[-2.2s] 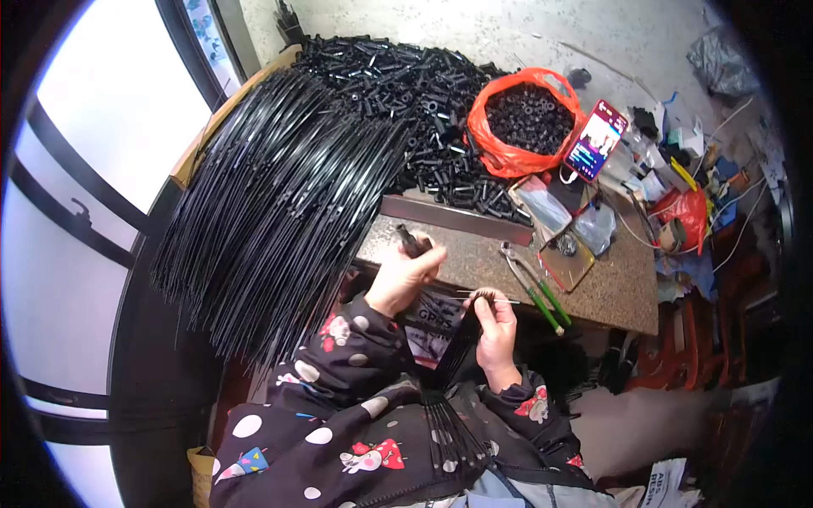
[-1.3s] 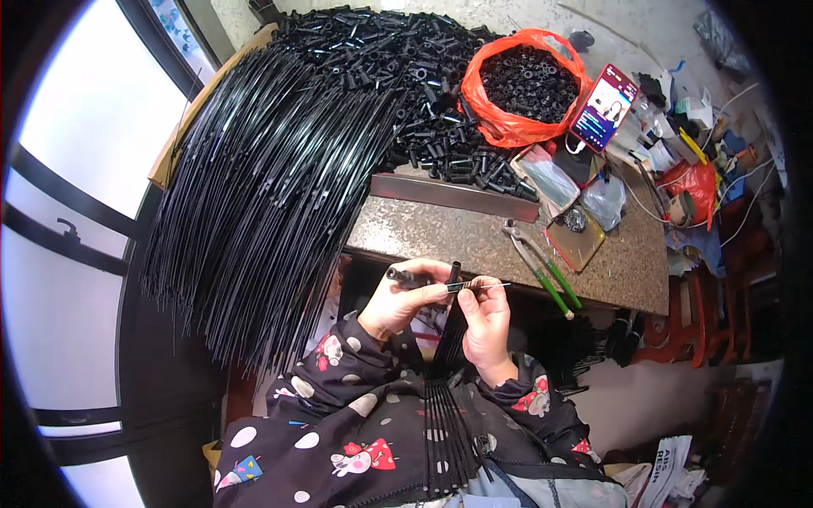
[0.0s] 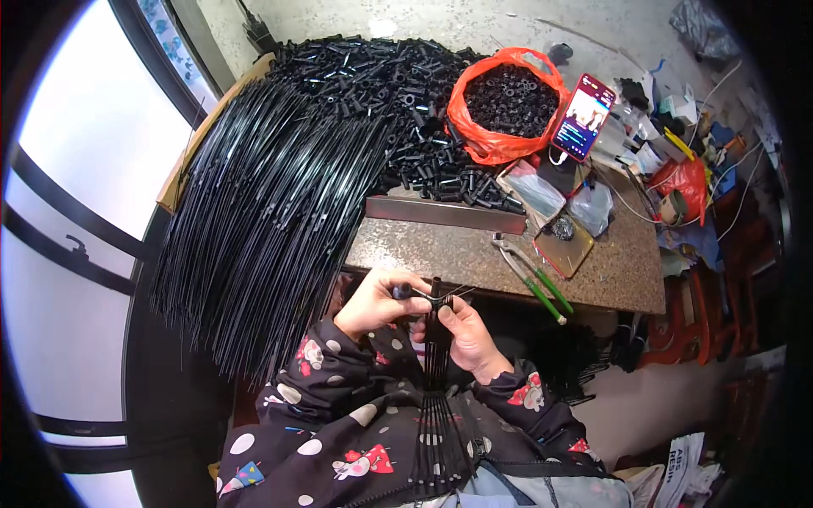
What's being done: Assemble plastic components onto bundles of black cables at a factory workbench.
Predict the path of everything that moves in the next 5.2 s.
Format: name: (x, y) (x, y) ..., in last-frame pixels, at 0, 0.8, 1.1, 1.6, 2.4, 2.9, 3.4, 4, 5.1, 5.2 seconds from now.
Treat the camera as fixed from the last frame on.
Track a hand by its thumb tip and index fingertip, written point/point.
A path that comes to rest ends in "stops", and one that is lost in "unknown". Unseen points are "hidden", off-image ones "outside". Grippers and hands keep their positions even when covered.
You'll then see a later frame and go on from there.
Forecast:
bundle of thin black rods: (434, 375) (437, 379) (435, 379) (436, 375) (424, 383) (444, 352) (432, 330) (434, 318) (427, 307) (424, 306)
black plastic sleeve: (403, 292) (452, 259) (437, 263) (432, 276) (460, 290) (460, 317) (457, 280) (442, 266) (432, 265) (426, 262)
left hand: (427, 304)/(428, 294) (451, 273)/(463, 257) (437, 270)/(444, 251) (437, 286)/(432, 267) (433, 329)/(449, 300) (437, 339)/(445, 328) (458, 318)/(452, 293) (461, 324)/(455, 287) (453, 302)/(450, 290) (450, 298)/(446, 290)
right hand: (447, 307)/(433, 303) (447, 314)/(445, 311) (444, 311)/(442, 312) (442, 317)/(437, 311) (459, 326)/(446, 315) (450, 346)/(446, 329) (444, 321)/(450, 310) (445, 311)/(464, 294) (437, 297)/(459, 286) (435, 297)/(456, 278)

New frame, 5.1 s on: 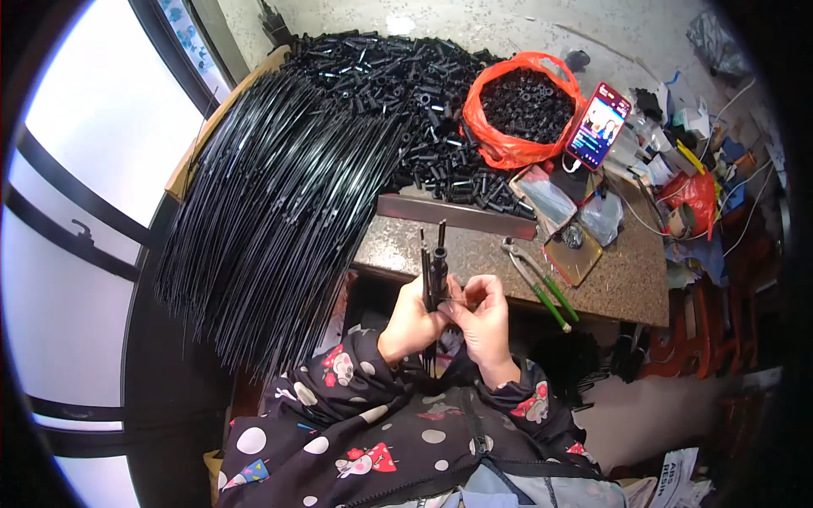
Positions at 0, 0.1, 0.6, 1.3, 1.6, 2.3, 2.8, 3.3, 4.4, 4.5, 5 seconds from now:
bundle of thin black rods: (433, 311) (430, 309) (453, 294) (397, 241) (396, 239) (409, 257) (430, 248) (432, 247) (411, 259) (413, 251) (419, 274)
black plastic sleeve: (440, 269) (434, 266) (466, 261) (405, 207) (406, 207) (423, 225) (451, 220) (463, 223) (416, 220) (428, 222) (430, 237)
green-handled pincers: (537, 279) (537, 279) (537, 279) (510, 292) (512, 292) (492, 344) (492, 347) (492, 332) (481, 320) (484, 314) (507, 238)
left hand: (458, 307)/(457, 295) (456, 302)/(452, 295) (482, 303)/(483, 286) (457, 301)/(423, 173) (466, 296)/(423, 178) (455, 346)/(461, 220) (473, 355)/(485, 235) (482, 344)/(483, 231) (478, 289)/(466, 242) (466, 291)/(449, 217) (450, 317)/(448, 257)
right hand: (443, 301)/(465, 291) (441, 301)/(463, 283) (476, 309)/(489, 306) (520, 359)/(530, 346) (545, 354)/(554, 345) (524, 379)/(497, 388) (484, 410)/(471, 390) (493, 388)/(493, 346) (475, 361)/(475, 347) (481, 359)/(481, 340) (490, 327)/(497, 308)

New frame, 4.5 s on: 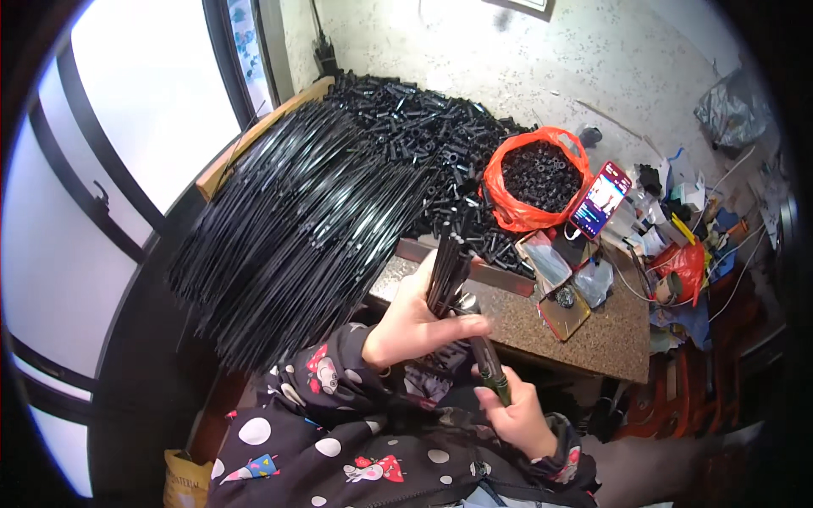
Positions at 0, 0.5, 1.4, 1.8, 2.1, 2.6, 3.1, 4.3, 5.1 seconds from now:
bundle of thin black rods: (442, 286) (445, 305) (437, 304) (439, 307) (433, 309) (415, 289) (412, 275) (430, 286) (449, 293)
black plastic sleeve: (459, 264) (459, 276) (447, 274) (446, 283) (440, 285) (418, 258) (413, 243) (441, 263) (471, 271)
green-handled pincers: (485, 353) (525, 288) (504, 249) (489, 252) (496, 254) (548, 306) (517, 328) (505, 336) (477, 366)
left hand: (481, 324)/(476, 263) (466, 344)/(471, 295) (465, 326)/(461, 301) (465, 333)/(468, 312) (456, 330)/(453, 309) (442, 316)/(433, 297) (436, 301)/(434, 283) (474, 344)/(462, 273) (492, 340)/(479, 292)
right hand: (479, 390)/(482, 373) (496, 357)/(503, 342) (465, 318)/(478, 310) (463, 320)/(473, 314) (474, 325)/(479, 317) (528, 392)/(529, 375) (548, 365)/(548, 353) (514, 375)/(526, 340) (471, 407)/(454, 377)

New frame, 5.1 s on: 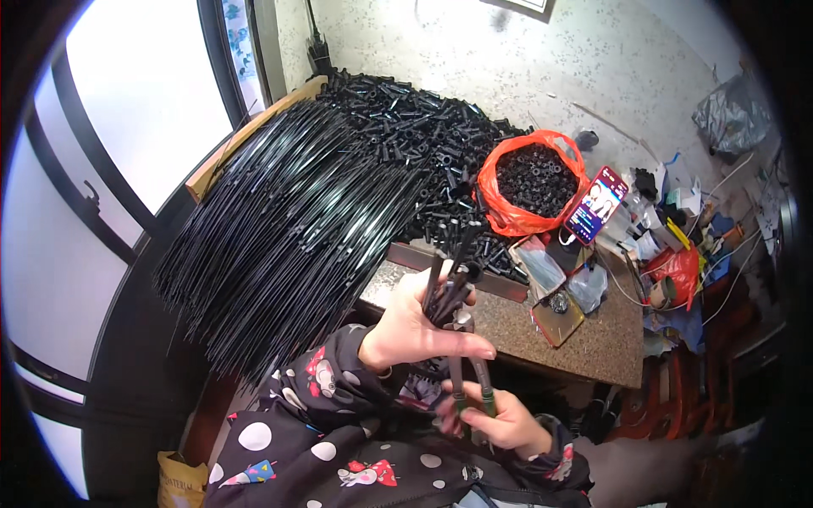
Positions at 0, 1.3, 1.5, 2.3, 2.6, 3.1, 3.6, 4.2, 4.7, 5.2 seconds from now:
bundle of thin black rods: (442, 301) (460, 299) (454, 303) (487, 350) (482, 354) (477, 348) (479, 347) (440, 329) (440, 316) (455, 317)
black plastic sleeve: (465, 279) (463, 288) (458, 292) (510, 336) (506, 340) (500, 337) (500, 336) (452, 319) (456, 296) (480, 301)
green-handled pincers: (470, 375) (535, 298) (556, 301) (591, 340) (586, 338) (588, 357) (584, 331) (550, 314) (478, 385) (491, 380)
left hand: (485, 349)/(473, 301) (497, 337)/(493, 285) (491, 340)/(489, 290) (518, 388)/(523, 320) (514, 391)/(518, 321) (514, 387)/(510, 314) (513, 390)/(509, 310) (483, 362)/(488, 304) (487, 350)/(475, 324) (493, 342)/(478, 325)
right hand: (464, 414)/(447, 384) (557, 312)/(557, 306) (556, 313)/(563, 304) (507, 365)/(526, 353) (497, 371)/(517, 355) (500, 366)/(512, 359) (498, 358)/(513, 350) (507, 363)/(506, 358) (486, 422)/(464, 391) (486, 410)/(481, 389)

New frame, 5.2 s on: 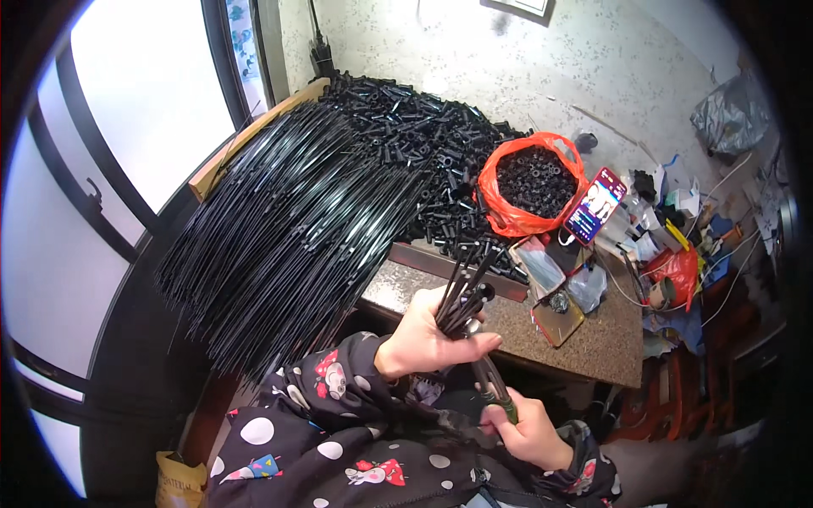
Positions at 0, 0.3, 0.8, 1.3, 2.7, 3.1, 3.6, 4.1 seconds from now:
bundle of thin black rods: (455, 315) (441, 310) (457, 326) (495, 360) (494, 380) (499, 372) (488, 385) (455, 406)
black plastic sleeve: (479, 298) (454, 290) (471, 302) (560, 354) hidden hidden hidden hidden
green-handled pincers: (490, 378) (486, 371) (486, 380) hidden (523, 321) stops
left hand: (493, 340)/(477, 322) (497, 342)/(478, 317) (508, 341)/(488, 322) (514, 362)/(519, 309) (468, 361)/(470, 354) (501, 367)/(515, 339) (462, 363)/(473, 353) (408, 359)/(419, 351)
right hand: (486, 408)/(480, 387) (482, 397)/(485, 365) (477, 406)/(476, 389) (518, 349)/(525, 339) (551, 365)/(539, 350) (518, 359)/(522, 345) (537, 392)/(538, 378) (547, 496)/(537, 499)

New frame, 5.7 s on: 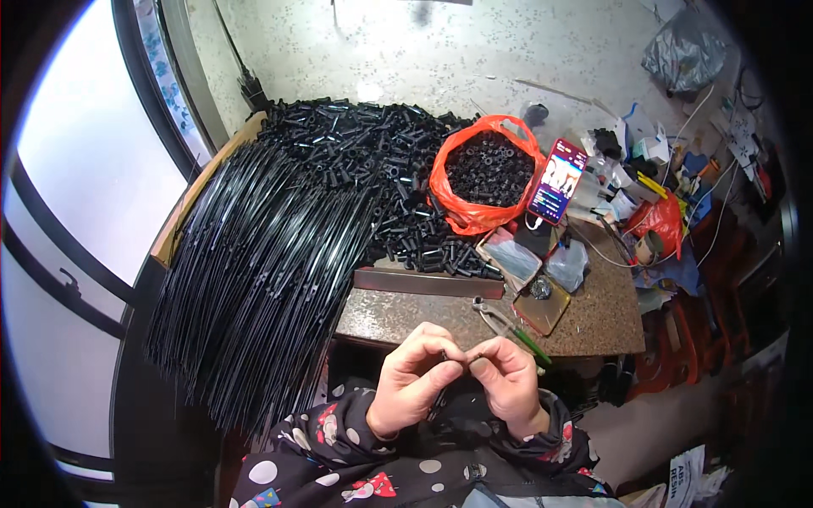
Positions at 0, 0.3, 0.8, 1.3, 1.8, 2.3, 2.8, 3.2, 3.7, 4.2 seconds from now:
bundle of thin black rods: (451, 378) (455, 360) (497, 322) (484, 331) (433, 388) (437, 400) (467, 377) (477, 379) (466, 390) (450, 413)
black plastic cap fitting: hidden hidden (397, 190) (497, 268) (457, 347) (461, 373) (498, 338) (497, 346) (478, 360) (454, 384)
left hand: (457, 369)/(459, 361) (468, 354)/(466, 347) (422, 208)/(422, 208) (474, 266)/(484, 251) (443, 344)/(455, 330) (440, 377)/(455, 368) (475, 355)/(471, 345) (483, 359)/(479, 347) (476, 379)/(477, 346) (456, 396)/(476, 377)
right hand: (471, 365)/(466, 356) (482, 357)/(480, 343) (523, 301)/(520, 295) (516, 314)/(500, 311) (478, 362)/(472, 353) (472, 380)/(475, 362) (501, 349)/(496, 325) (499, 359)/(502, 340) (485, 373)/(482, 358) (446, 402)/(472, 334)

